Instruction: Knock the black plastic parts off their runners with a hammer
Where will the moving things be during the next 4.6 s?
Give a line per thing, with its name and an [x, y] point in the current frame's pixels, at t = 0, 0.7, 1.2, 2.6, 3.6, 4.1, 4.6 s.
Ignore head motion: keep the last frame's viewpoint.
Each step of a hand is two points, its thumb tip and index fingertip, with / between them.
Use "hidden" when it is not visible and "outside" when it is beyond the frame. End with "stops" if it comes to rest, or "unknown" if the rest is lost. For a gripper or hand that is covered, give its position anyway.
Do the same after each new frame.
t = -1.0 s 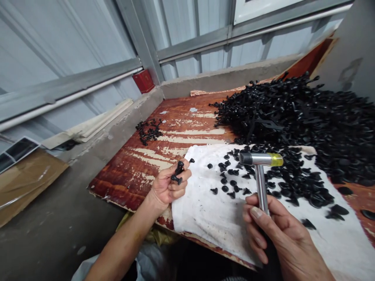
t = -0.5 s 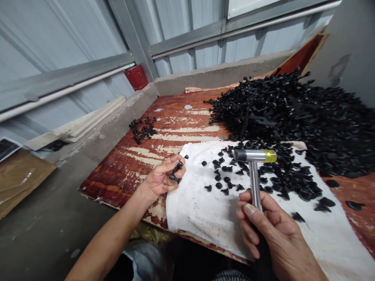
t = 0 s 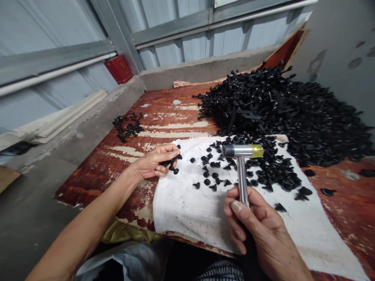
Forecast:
hammer with yellow and black tips: [243, 187] [241, 188] [240, 187] [209, 164] [204, 165] [240, 198] [235, 208]
branched black plastic runner: [173, 162] [184, 161] [185, 161] [186, 159] [186, 157] [175, 186] [174, 205]
left hand: [181, 154]/[176, 156] [195, 152]/[185, 155] [193, 153]/[185, 155] [195, 155]/[194, 155] [186, 160]/[189, 152] [183, 169]/[172, 173] [188, 189]/[180, 199]
right hand: [231, 198]/[227, 197] [229, 197]/[228, 196] [227, 197]/[227, 197] [226, 185]/[205, 159] [222, 180]/[205, 155] [251, 214]/[230, 183] [245, 223]/[225, 191]

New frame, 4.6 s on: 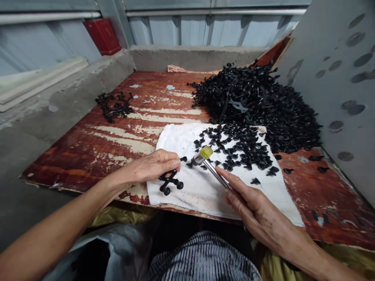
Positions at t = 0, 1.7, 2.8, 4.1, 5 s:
hammer with yellow and black tips: [223, 181] [234, 187] [217, 166] [218, 152] [239, 168]
branched black plastic runner: [170, 179] [184, 181] [187, 180] [199, 164] [176, 149]
left hand: [185, 164]/[175, 174] [195, 167]/[181, 175] [191, 168]/[182, 176] [184, 169]/[194, 161] [187, 161]/[191, 160]
right hand: [230, 191]/[215, 169] [241, 197]/[227, 174] [236, 199]/[221, 165] [206, 158]/[208, 150] [237, 174]/[232, 170]

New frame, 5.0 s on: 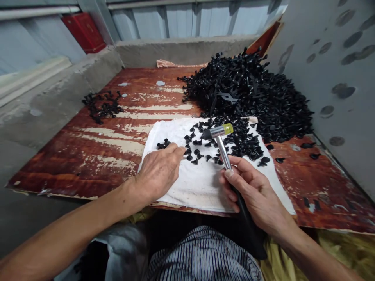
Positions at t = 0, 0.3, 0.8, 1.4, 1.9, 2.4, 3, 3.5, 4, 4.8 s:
hammer with yellow and black tips: [226, 161] [227, 159] [228, 161] [228, 161] [228, 161] [228, 161] [220, 165] [208, 161] [206, 161] [262, 158]
branched black plastic runner: [165, 146] [165, 146] [175, 148] hidden hidden hidden [180, 187] hidden hidden hidden
left hand: [176, 158]/[182, 156] [172, 158]/[182, 155] [169, 152]/[173, 154] [177, 161]/[178, 160] [178, 161]/[179, 159] [180, 161]/[179, 162] [180, 162]/[178, 166] [181, 162]/[179, 167] [182, 163]/[181, 167] [213, 106]/[210, 111]
right hand: [223, 168]/[221, 163] [225, 168]/[223, 164] [225, 168]/[224, 163] [226, 169]/[224, 163] [226, 169]/[224, 163] [225, 170]/[223, 163] [224, 180]/[215, 156] [230, 190]/[210, 154] [225, 192]/[208, 157] [268, 160]/[257, 149]

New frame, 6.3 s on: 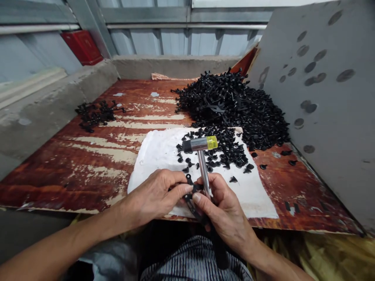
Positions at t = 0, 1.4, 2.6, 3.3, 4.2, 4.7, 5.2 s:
hammer with yellow and black tips: [205, 180] [211, 177] [209, 176] [209, 164] [206, 162] [198, 165] [195, 156]
branched black plastic runner: [192, 197] [169, 168] [168, 169] [167, 168] [167, 168] [167, 168] [177, 178]
left hand: [190, 185]/[186, 198] [174, 160]/[171, 168] [172, 162]/[168, 167] [172, 161]/[169, 165] [169, 162]/[168, 167] [169, 163]/[167, 167] [182, 176]/[179, 183]
right hand: [195, 190]/[197, 186] [210, 184]/[207, 182] [211, 183]/[205, 175] [217, 181]/[200, 154] [214, 182]/[197, 154] [214, 182]/[196, 158] [182, 164]/[192, 167]

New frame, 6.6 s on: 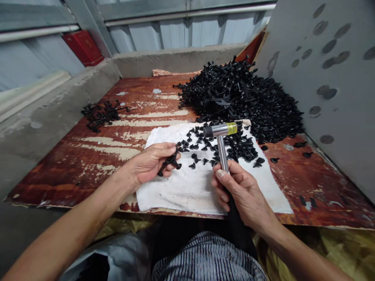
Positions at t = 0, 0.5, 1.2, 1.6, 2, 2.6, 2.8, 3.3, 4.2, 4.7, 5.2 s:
hammer with yellow and black tips: [224, 162] [225, 162] [226, 161] [225, 160] [225, 160] [223, 160] [221, 161] [215, 157] [224, 166] [233, 198] [243, 201]
branched black plastic runner: [170, 161] [176, 161] [181, 160] [181, 161] [180, 161] [181, 161] [181, 159] [183, 157] [175, 151] [179, 188] [183, 192]
left hand: [181, 153]/[178, 150] [185, 155]/[182, 153] [186, 155]/[186, 154] [186, 155]/[185, 153] [186, 155]/[185, 153] [186, 156]/[185, 152] [185, 156]/[185, 152] [188, 155]/[186, 152] [181, 148]/[178, 149] [191, 183]/[180, 189] [200, 190]/[184, 194]
right hand: [216, 168]/[215, 172] [216, 169]/[215, 170] [217, 169]/[216, 170] [218, 169]/[217, 170] [218, 170]/[217, 170] [216, 169]/[213, 169] [218, 170]/[213, 172] [230, 182]/[212, 151] [228, 182]/[213, 161] [240, 213]/[225, 191] [243, 211]/[230, 195]

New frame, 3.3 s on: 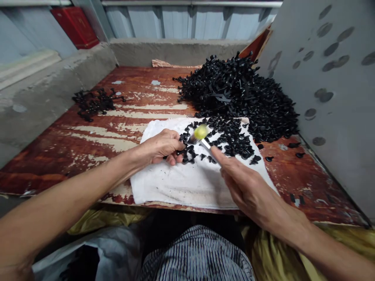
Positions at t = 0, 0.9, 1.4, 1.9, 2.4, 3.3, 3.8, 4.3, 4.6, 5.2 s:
hammer with yellow and black tips: [213, 152] [221, 162] [227, 194] [237, 197] [240, 196] [240, 193] [225, 195] [221, 193] [227, 195] [223, 183]
branched black plastic runner: [180, 151] [173, 145] [175, 181] [178, 186] [180, 187] [180, 186] [176, 185] [177, 183] [178, 184] [182, 165]
left hand: [185, 150]/[183, 147] [178, 142]/[176, 143] [187, 177]/[176, 183] [196, 184]/[180, 188] [197, 185]/[181, 188] [189, 179]/[181, 189] [188, 179]/[179, 187] [187, 179]/[176, 186] [189, 178]/[179, 187] [177, 152]/[176, 150]
right hand: [226, 177]/[211, 146] [224, 177]/[211, 156] [234, 208]/[221, 187] [238, 206]/[225, 191] [243, 206]/[228, 190] [246, 216]/[239, 180] [243, 218]/[226, 181] [243, 219]/[224, 183] [242, 215]/[220, 180] [241, 199]/[218, 171]

